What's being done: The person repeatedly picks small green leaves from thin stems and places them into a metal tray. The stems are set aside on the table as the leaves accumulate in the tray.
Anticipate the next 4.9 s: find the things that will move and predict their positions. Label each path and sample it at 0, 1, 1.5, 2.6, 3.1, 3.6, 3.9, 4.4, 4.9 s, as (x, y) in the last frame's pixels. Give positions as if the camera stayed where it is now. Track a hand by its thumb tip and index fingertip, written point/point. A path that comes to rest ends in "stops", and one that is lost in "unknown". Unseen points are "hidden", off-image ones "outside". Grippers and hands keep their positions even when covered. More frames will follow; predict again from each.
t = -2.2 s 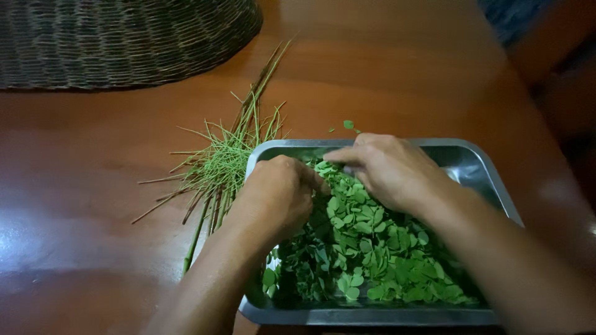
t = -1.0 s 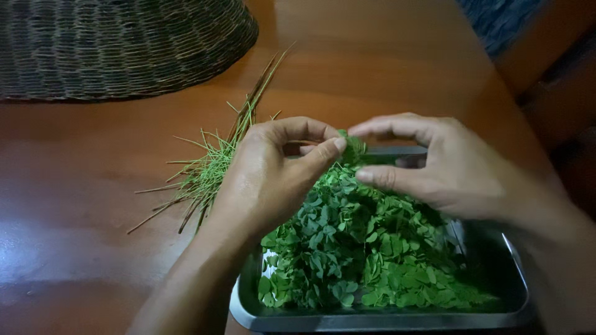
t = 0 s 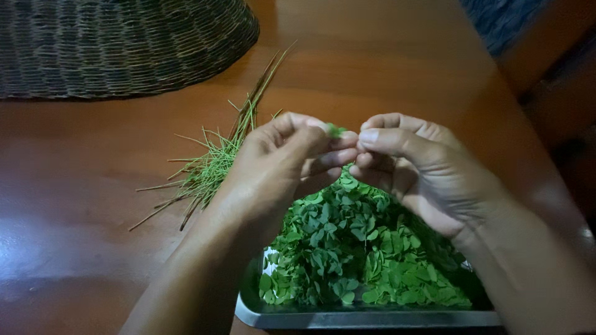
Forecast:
left hand: (322, 126)/(324, 138) (325, 126)/(329, 139) (321, 132)/(329, 143) (261, 137)/(258, 137) (232, 148)/(228, 143) (297, 134)/(306, 142) (320, 126)/(331, 137) (317, 143)/(327, 139) (318, 153)/(319, 146)
right hand: (367, 139)/(368, 138) (349, 138)/(338, 137) (371, 120)/(353, 147) (328, 203)/(324, 186) (336, 256)/(306, 235) (359, 159)/(354, 161) (378, 156)/(364, 146) (391, 150)/(355, 142) (377, 197)/(379, 181)

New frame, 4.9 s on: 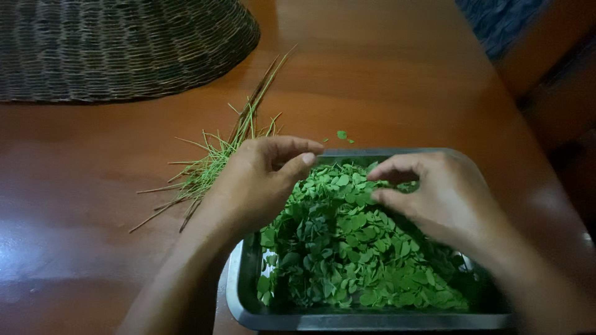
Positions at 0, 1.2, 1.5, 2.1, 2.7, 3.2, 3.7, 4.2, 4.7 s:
small leafy green sprig: hidden hidden hidden hidden (346, 143) (351, 145) (344, 144) (379, 122) (371, 135)
left hand: (317, 155)/(318, 148) (324, 154)/(326, 156) (334, 143)/(331, 152) (367, 165)/(345, 132) (337, 155)/(332, 153) (366, 171)/(337, 131) (358, 149)/(357, 142) (346, 143)/(347, 139) (355, 143)/(351, 126)
right hand: (375, 198)/(378, 183) (366, 179)/(361, 153) (353, 186)/(341, 152) (357, 188)/(332, 141) (377, 170)/(364, 123) (382, 144)/(370, 144) (380, 142)/(367, 143) (413, 113)/(396, 126) (385, 133)/(374, 140)

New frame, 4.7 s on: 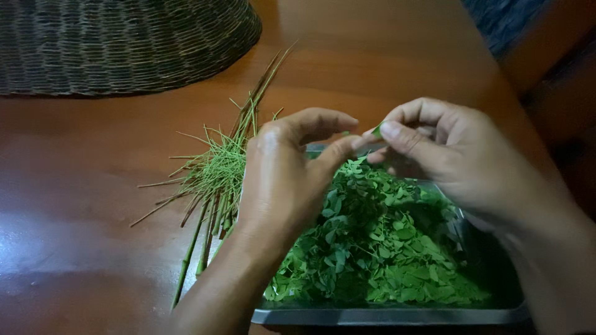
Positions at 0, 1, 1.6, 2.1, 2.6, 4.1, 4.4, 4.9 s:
small leafy green sprig: hidden hidden (356, 166) (346, 150) (347, 140) (363, 127) (362, 131) (375, 127)
left hand: (360, 138)/(355, 122) (227, 121)/(222, 118) (311, 146)/(306, 134) (331, 133)/(329, 138) (326, 114)/(325, 130) (352, 130)/(355, 127) stops
right hand: (390, 129)/(379, 137) (359, 177)/(371, 171) (362, 177)/(366, 179) (361, 172)/(368, 163) (375, 137)/(363, 138) (382, 125)/(368, 128) (381, 135)/(368, 136) (395, 126)/(373, 144)

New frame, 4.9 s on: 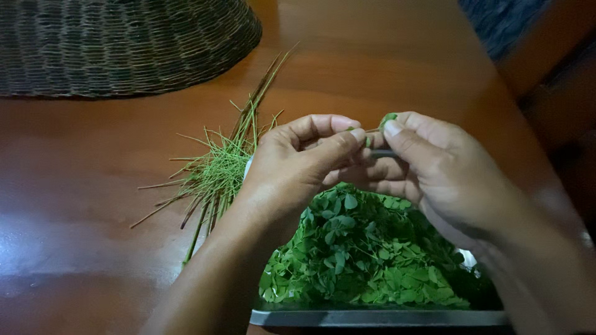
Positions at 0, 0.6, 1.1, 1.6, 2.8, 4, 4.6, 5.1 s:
small leafy green sprig: (375, 128) (395, 122) (381, 132) (329, 111) hidden hidden hidden hidden
small leafy green sprig: hidden hidden hidden hidden hidden (327, 153) (351, 148) (349, 159)
left hand: (353, 134)/(356, 129) (360, 144)/(359, 143) (363, 146)/(354, 145) (311, 111)/(325, 135) (216, 133)/(216, 130) (304, 149)/(300, 160) (330, 155)/(329, 160) (346, 161)/(343, 175)
right hand: (394, 128)/(373, 146) (403, 111)/(379, 126) (388, 133)/(376, 140) (370, 151)/(369, 162) (303, 184)/(287, 178) (345, 156)/(344, 149) (374, 156)/(354, 116) (363, 162)/(349, 156)

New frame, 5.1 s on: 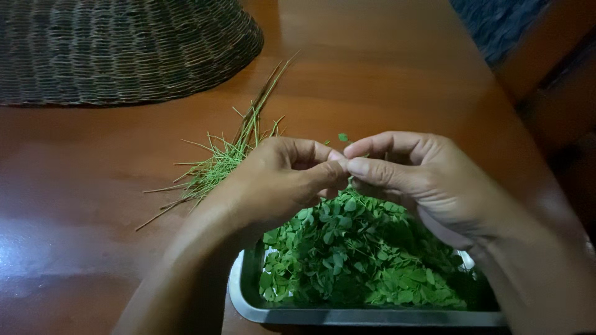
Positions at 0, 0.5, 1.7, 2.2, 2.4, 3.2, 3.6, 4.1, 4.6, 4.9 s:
small leafy green sprig: (347, 164) (352, 144) (337, 144) (342, 142) (375, 156) hidden hidden hidden hidden hidden
small leafy green sprig: hidden hidden hidden hidden hidden hidden hidden (348, 159) (352, 139) (352, 135)
left hand: (344, 165)/(343, 180) (346, 140)/(348, 148) (319, 130)/(329, 142) (332, 135)/(336, 146) (347, 166)/(342, 162) (248, 147)/(245, 143) (239, 170)/(231, 158) (347, 169)/(337, 138) (338, 138)/(350, 130) (358, 139)/(356, 134)
right hand: (362, 166)/(348, 160) (370, 147)/(361, 146) (380, 132)/(362, 151) (356, 136)/(345, 146) (375, 127)/(359, 139) (341, 174)/(331, 162) (337, 194)/(336, 189) (347, 168)/(347, 159) (367, 134)/(356, 117) (373, 133)/(364, 116)

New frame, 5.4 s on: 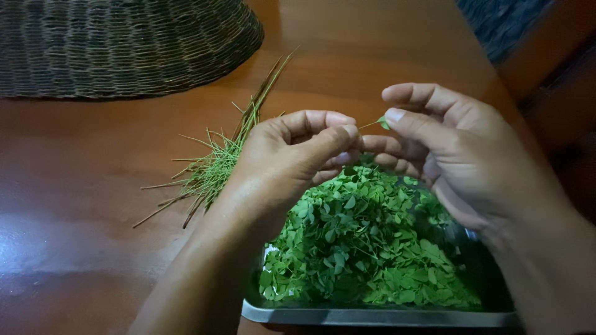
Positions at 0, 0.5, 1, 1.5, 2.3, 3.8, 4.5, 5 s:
small leafy green sprig: (373, 123) (363, 129) (362, 131) (362, 124) hidden hidden hidden hidden
left hand: (348, 128)/(353, 128) (350, 130)/(354, 130) (363, 145)/(355, 149) (353, 128)/(348, 129) (341, 124)/(347, 130) (303, 150)/(310, 147) (311, 228)/(310, 177) (326, 186)/(325, 156)
right hand: (395, 111)/(385, 97) (379, 127)/(362, 138) (384, 127)/(372, 133) (382, 127)/(373, 129) (380, 122)/(365, 141) (355, 193)/(376, 184) (380, 220)/(379, 175) (383, 223)/(376, 195)

